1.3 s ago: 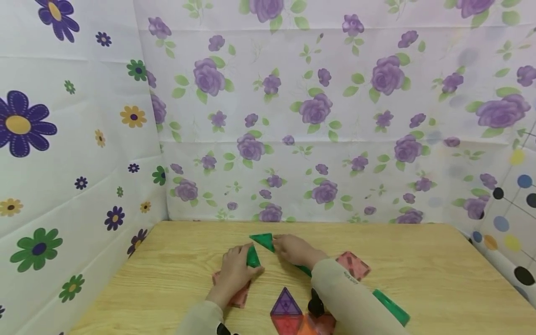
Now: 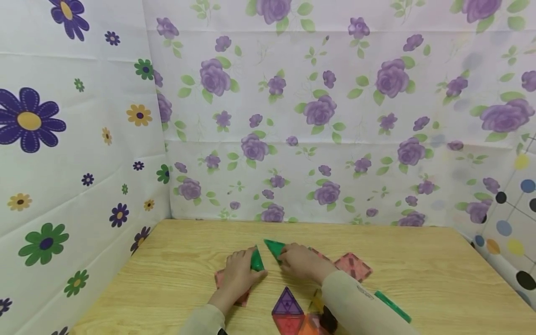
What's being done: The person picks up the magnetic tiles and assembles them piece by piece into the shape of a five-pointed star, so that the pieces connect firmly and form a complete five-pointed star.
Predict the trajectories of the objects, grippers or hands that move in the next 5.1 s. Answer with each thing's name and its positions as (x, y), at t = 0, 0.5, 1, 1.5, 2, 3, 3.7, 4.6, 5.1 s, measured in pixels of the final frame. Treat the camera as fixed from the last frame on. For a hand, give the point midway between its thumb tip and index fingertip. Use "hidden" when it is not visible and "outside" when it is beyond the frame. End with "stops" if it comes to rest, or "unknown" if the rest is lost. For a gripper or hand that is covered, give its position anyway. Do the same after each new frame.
green triangular magnetic tile: (256, 261) (260, 264) (263, 268) stops
green triangular magnetic tile: (276, 248) (278, 255) (281, 262) (281, 267) (278, 266) (274, 266) (279, 269) stops
left hand: (259, 257) (263, 260) (267, 264) (271, 269) (271, 269) (244, 263) (228, 270) (226, 275) (226, 276)
right hand: (276, 260) (277, 269) (278, 276) (278, 283) (276, 285) (262, 271) (242, 280) (233, 291) (235, 296)

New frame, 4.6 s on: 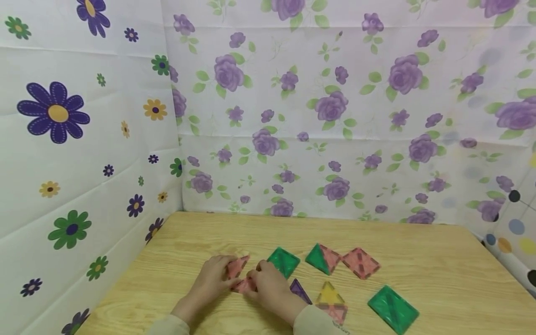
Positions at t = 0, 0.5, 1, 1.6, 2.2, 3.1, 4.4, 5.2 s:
pink triangular magnetic tile: (235, 267) (236, 267) (237, 270) (239, 278) (243, 286) (251, 292) hidden (249, 290)
pink triangular magnetic tile: (245, 287) (244, 289) (247, 294) (252, 298) (259, 299) (262, 298) (268, 287) (268, 287)
left hand: (237, 266) (237, 267) (237, 273) (238, 282) (244, 291) (254, 298) (281, 290) (298, 306)
right hand: (244, 281) (246, 286) (249, 290) (255, 288) (261, 292) (261, 293) (291, 287) (320, 298)

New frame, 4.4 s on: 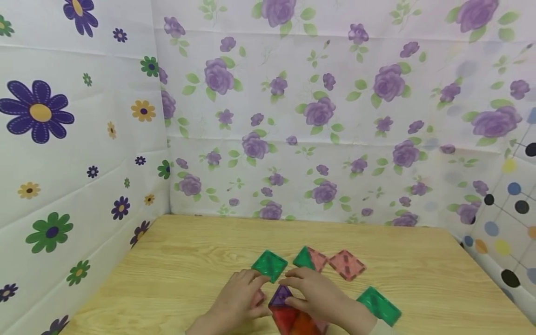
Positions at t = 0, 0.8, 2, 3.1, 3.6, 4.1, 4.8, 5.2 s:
multicolored five-triangle tile assembly: (296, 316) (303, 312) (305, 309) (306, 309) (307, 309) stops
left hand: (268, 292) (285, 308) (286, 310) (285, 308) (288, 307) (292, 306) (290, 301) (280, 288)
right hand: (279, 289) (307, 299) (312, 313) (310, 311) (311, 304) (319, 291) (323, 288) (325, 285)

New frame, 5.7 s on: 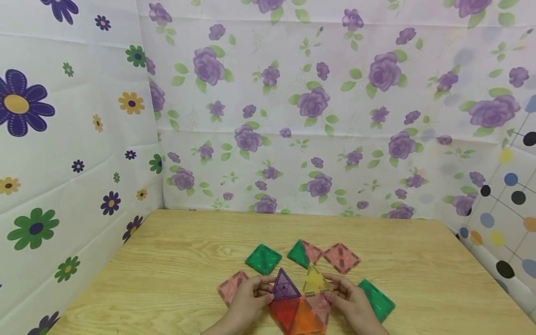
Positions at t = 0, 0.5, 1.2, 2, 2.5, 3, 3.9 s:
right hand: (319, 278) (321, 278) (325, 275) (323, 277) (320, 278) (316, 282) (312, 289)

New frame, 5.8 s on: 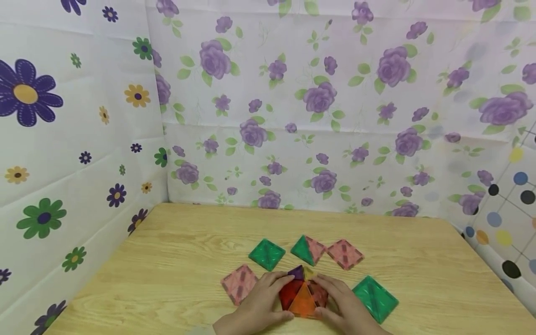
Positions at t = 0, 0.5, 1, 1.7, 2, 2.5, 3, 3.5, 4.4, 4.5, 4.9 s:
green triangular magnetic tile: (261, 255) (261, 255) (263, 256) (262, 256) (263, 255) (263, 250) (270, 255) (277, 265) (280, 270) stops
green triangular magnetic tile: (275, 253) (275, 253) (275, 253) (274, 254) (274, 252) (276, 246) (282, 250) (288, 257) (289, 264) stops
left hand: (292, 291) (277, 266) (266, 254) (265, 253) (265, 253) (266, 246) (262, 244) (268, 253) stops
right hand: (309, 288) (309, 268) (293, 242) (275, 243) (272, 247) (276, 236) (280, 237) (285, 245) (283, 254) stops

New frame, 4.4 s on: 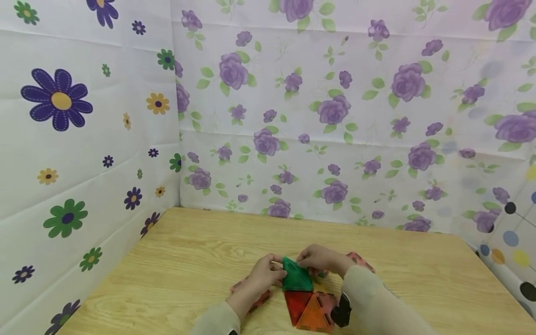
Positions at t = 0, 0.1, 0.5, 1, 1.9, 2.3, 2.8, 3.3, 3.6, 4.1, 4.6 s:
green and pink tile pair: (320, 274) (320, 274) (320, 274) (320, 274) (323, 260) (324, 259) (324, 258) (326, 248) (330, 245) (334, 249) (335, 258)
left hand: (283, 265) (283, 264) (282, 262) (284, 245) (312, 261) (314, 264) (313, 263) (315, 251) (318, 242) (317, 238) (321, 248)
right hand: (294, 263) (294, 263) (293, 262) (303, 252) (324, 250) (323, 253) (325, 251) (327, 242) (331, 239) (335, 244) (336, 256)

